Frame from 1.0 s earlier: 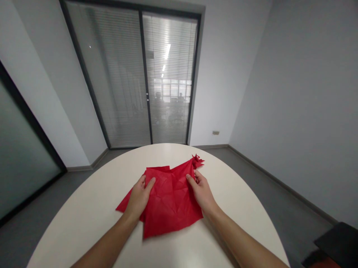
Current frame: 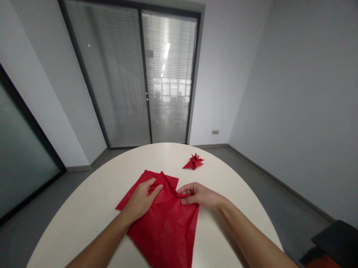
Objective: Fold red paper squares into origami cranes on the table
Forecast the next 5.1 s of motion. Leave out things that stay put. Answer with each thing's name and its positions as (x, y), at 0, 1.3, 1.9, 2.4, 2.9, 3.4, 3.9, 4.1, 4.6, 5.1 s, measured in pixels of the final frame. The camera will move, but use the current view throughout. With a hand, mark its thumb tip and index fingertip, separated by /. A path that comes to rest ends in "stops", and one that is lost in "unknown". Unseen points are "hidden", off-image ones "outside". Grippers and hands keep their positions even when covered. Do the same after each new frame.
creased red paper square: (167, 221) (154, 202) (152, 195) (150, 190) (150, 187) stops
red origami crane paper: (191, 163) (191, 163) (195, 163) (189, 168) (178, 177) (176, 175) (175, 176) (177, 171) (174, 176) (180, 177)
left hand: (164, 184)/(162, 186) (150, 175)/(149, 168) (170, 196)/(168, 183) (171, 188)/(170, 174) (173, 183)/(173, 184) (174, 183)/(172, 184) (177, 192)/(174, 188) (182, 202)/(184, 197) (178, 185)/(178, 184) (174, 183)/(171, 183)
right hand: (182, 203)/(176, 197) (172, 204)/(170, 188) (191, 177)/(191, 168) unknown

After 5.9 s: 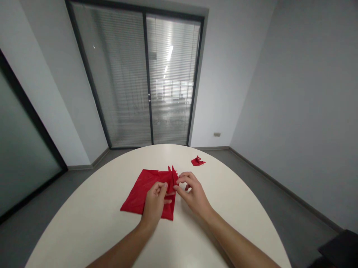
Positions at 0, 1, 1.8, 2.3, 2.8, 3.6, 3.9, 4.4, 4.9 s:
red origami crane paper: (172, 181) (176, 189) (170, 185) (169, 182) (171, 183) (176, 187) (178, 187) (170, 180) (173, 183)
left hand: (168, 183)/(168, 188) (169, 188)/(172, 187) (165, 182)/(161, 183) (170, 183)/(169, 186) (171, 185)/(170, 190) (169, 185)/(170, 189) (168, 184)/(165, 183) (168, 186)/(160, 174) (170, 187)/(170, 186)
right hand: (176, 186)/(175, 185) (180, 181)/(174, 177) (173, 191)/(170, 191) (173, 191)/(167, 182) (174, 188)/(174, 178) (186, 178)/(182, 178) (189, 175)/(188, 176) (174, 182)/(174, 181) (177, 178)/(174, 187)

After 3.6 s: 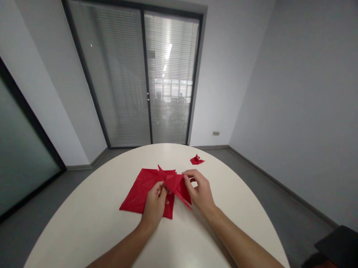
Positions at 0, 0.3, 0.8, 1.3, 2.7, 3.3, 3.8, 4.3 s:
red origami crane paper: (176, 185) (178, 185) (169, 179) (172, 182) stops
left hand: (169, 184)/(170, 187) (168, 183)/(165, 182) (168, 185)/(160, 173) (170, 186)/(169, 185) stops
right hand: (185, 177)/(181, 176) (189, 173)/(188, 174) (174, 181)/(173, 180) (177, 177)/(174, 186) (175, 185)/(176, 177) (177, 191)/(174, 175) (176, 188)/(176, 176) (182, 181)/(177, 178)

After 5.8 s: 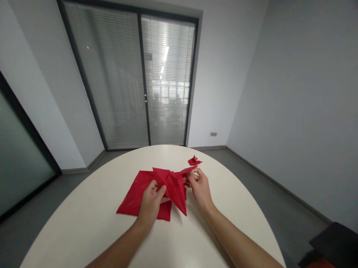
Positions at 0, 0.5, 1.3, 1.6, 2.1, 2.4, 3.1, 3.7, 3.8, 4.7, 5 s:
red origami crane paper: (174, 186) (174, 183) (173, 179) (178, 182) (180, 186) (180, 187) (170, 178) (174, 175) (177, 177) (176, 195) (175, 199)
left hand: (169, 185)/(166, 183) (170, 186)/(168, 187) (158, 186)/(156, 185) (149, 182)/(163, 175) (170, 184)/(166, 176) (169, 186)/(165, 177) (161, 183)/(159, 171) (167, 191)/(159, 169) (165, 187)/(155, 168) (161, 182)/(160, 186) (164, 185)/(162, 192)
right hand: (186, 171)/(189, 175) (178, 179)/(181, 178) (187, 180)/(183, 172) (192, 177)/(187, 170) (190, 174)/(187, 172) (190, 170)/(186, 171) (194, 170)/(196, 165) (190, 177)/(188, 167) (192, 175)/(188, 169) (193, 174)/(195, 165) (184, 182)/(181, 175)

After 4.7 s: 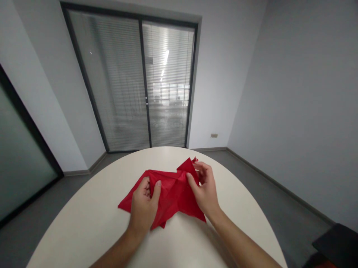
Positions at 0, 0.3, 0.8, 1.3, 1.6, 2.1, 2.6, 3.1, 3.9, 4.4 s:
red origami crane paper: (174, 194) (173, 197) (171, 203) (172, 206) (172, 207) (171, 211) (167, 215) (170, 201) (148, 189) (146, 189)
red origami crane: (195, 159) (195, 159) (195, 159) (195, 159) (195, 159) (195, 159) (195, 159) (195, 159) (179, 163) (171, 164)
left hand: (160, 181)/(159, 185) (163, 184)/(161, 190) (165, 186)/(164, 193) (165, 187)/(163, 192) (164, 186)/(162, 189) (158, 186)/(162, 183) (161, 183)/(162, 185) (160, 188)/(160, 189) (135, 184)/(134, 186) (155, 182)/(153, 169)
right hand: (190, 174)/(192, 165) (182, 181)/(179, 174) (177, 184)/(175, 179) (180, 185)/(177, 182) (183, 184)/(180, 186) (182, 184)/(178, 184) (183, 179)/(179, 179) (184, 181)/(185, 182) unknown

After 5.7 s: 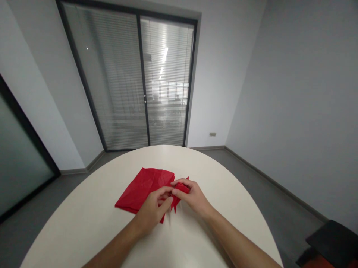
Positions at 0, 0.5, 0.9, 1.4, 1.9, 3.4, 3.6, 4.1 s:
red origami crane: (179, 192) (174, 185) (174, 190) (172, 188) (172, 192) (173, 194) (173, 192) (171, 195)
left hand: (176, 197)/(177, 194) (166, 187)/(167, 189) (168, 188)/(170, 190) (170, 191)/(167, 180) (167, 194)/(168, 186) (172, 193)/(165, 181) (172, 189)/(167, 184) (170, 187)/(164, 195)

